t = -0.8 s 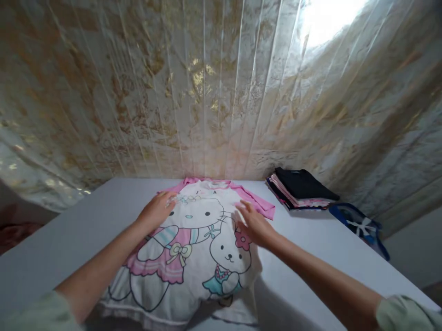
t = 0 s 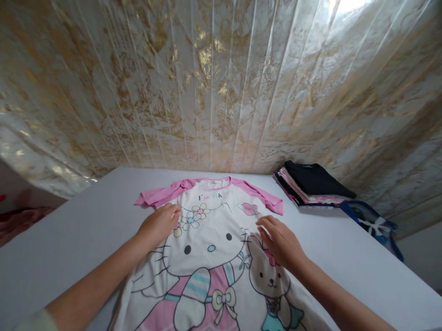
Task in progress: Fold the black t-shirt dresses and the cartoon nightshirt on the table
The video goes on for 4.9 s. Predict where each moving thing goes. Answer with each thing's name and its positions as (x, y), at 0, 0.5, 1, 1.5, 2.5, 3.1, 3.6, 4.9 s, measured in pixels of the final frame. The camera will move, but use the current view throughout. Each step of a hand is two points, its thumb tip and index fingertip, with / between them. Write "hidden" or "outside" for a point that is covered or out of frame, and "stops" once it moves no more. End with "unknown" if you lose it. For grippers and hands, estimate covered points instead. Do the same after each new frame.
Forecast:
left hand: (180, 214)/(181, 218) (155, 192)/(156, 190) (194, 183)/(191, 180) (194, 179)/(191, 177) (180, 193)/(181, 188) (187, 190)/(188, 184) (152, 179)/(153, 177) unknown
right hand: (260, 228)/(257, 227) (244, 217)/(243, 206) (244, 217)/(242, 206) (244, 216)/(242, 205) (236, 189)/(234, 186) (243, 188)/(244, 183) (244, 188)/(247, 183) (250, 187)/(253, 185)

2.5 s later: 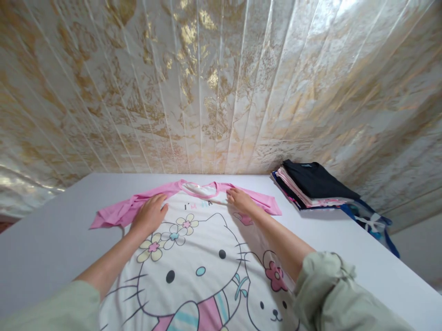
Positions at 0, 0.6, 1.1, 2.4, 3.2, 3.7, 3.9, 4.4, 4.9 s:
left hand: (166, 203)/(167, 196) (174, 199)/(175, 190) (129, 188)/(131, 186) unknown
right hand: (231, 195)/(229, 190) (238, 192)/(240, 186) (240, 192)/(242, 186) (246, 191)/(248, 187) (246, 190)/(249, 187) (246, 190)/(248, 187) (246, 191)/(248, 187) (246, 190)/(249, 186) (252, 189)/(253, 185)

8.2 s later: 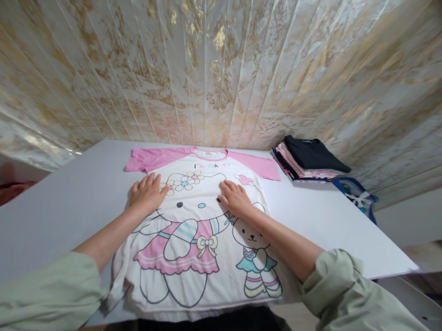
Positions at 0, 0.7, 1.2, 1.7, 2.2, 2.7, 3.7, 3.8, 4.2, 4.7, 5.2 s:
left hand: (167, 184)/(159, 175) (198, 202)/(201, 200) (185, 212)/(187, 215) (161, 177)/(159, 177) (179, 166)/(175, 159) (179, 163)/(176, 155) (107, 266)/(94, 279) (94, 265)/(84, 278) (78, 285)/(63, 298) (159, 191)/(163, 183) (175, 183)/(173, 173)
right hand: (222, 193)/(222, 181) (218, 206)/(212, 204) (237, 216)/(228, 218) (258, 181)/(256, 180) (235, 170)/(237, 163) (234, 166)/(237, 160) (163, 181)/(163, 171) (164, 181)/(164, 171) (164, 182)/(164, 171) (182, 177)/(180, 169) (234, 201)/(231, 189)

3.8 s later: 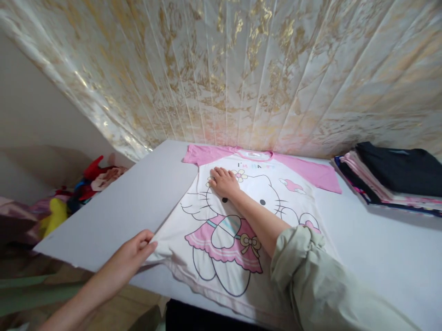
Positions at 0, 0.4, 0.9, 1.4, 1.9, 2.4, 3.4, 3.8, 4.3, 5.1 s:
pink and white cartoon nightshirt: (243, 217) (241, 218) (241, 218) (243, 219) (243, 214) (246, 219) (250, 217) (250, 217) stops
left hand: (162, 243)/(154, 251) (150, 255)/(141, 260) (209, 190)/(210, 183) (220, 184)/(218, 174) (219, 184)/(219, 174) (237, 192)/(236, 184) (267, 242)/(271, 224) (267, 242)/(271, 224) (266, 241)/(271, 223) (319, 266)/(315, 239)
right hand: (211, 181)/(211, 171) (211, 181)/(211, 171) (228, 179)/(226, 171) (281, 214)/(277, 199) (233, 240)/(227, 228) (284, 246)/(273, 233) (314, 250)/(308, 246) (330, 264)/(325, 265) (327, 287)/(319, 280) (345, 280)/(337, 279)

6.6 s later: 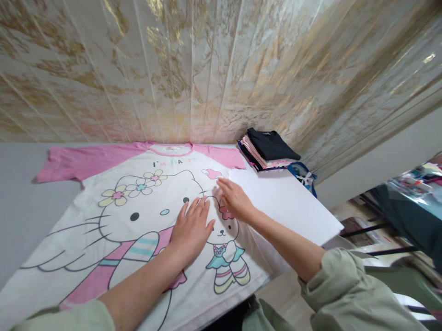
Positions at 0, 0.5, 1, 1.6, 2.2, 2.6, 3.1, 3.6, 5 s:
pink and white cartoon nightshirt: (167, 226) (168, 226) (168, 227) (167, 229) (164, 233) (164, 233) (164, 233) (164, 233) (177, 233)
left hand: (211, 220)/(211, 202) (211, 219)/(211, 202) (210, 219)/(210, 202) (214, 226)/(213, 207) (158, 289)/(166, 256) (145, 285)/(146, 250) outside/(193, 287) outside/(181, 329) outside/(69, 298)
right hand: (222, 197)/(216, 184) (230, 247)/(227, 223) (229, 256)/(231, 227) (240, 265)/(244, 234) (210, 253)/(206, 227) (203, 261)/(197, 234) (248, 231)/(245, 218) (247, 234)/(243, 220) outside/(86, 318)

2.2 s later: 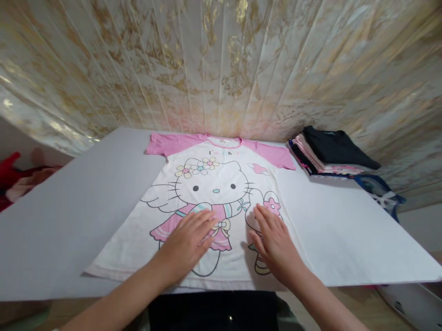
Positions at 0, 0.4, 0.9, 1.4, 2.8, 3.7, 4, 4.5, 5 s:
pink and white cartoon nightshirt: (215, 204) (215, 204) (215, 204) (215, 204) (229, 205) (232, 199) (226, 191) (207, 162) (231, 187)
left hand: (212, 241)/(217, 222) (201, 236)/(203, 212) (227, 286)/(237, 252) (209, 294)/(226, 276) (162, 233)/(169, 220) (225, 262)/(231, 235) (224, 251)/(215, 225) (181, 167)/(189, 173) (193, 240)/(209, 231)
right hand: (252, 232)/(251, 210) (244, 237)/(241, 214) (292, 228)/(290, 215) (290, 230)/(287, 216) (180, 259)/(176, 235) (220, 209)/(216, 228) (192, 173)/(201, 202) (220, 36)/(201, 69) (318, 200)/(301, 206)

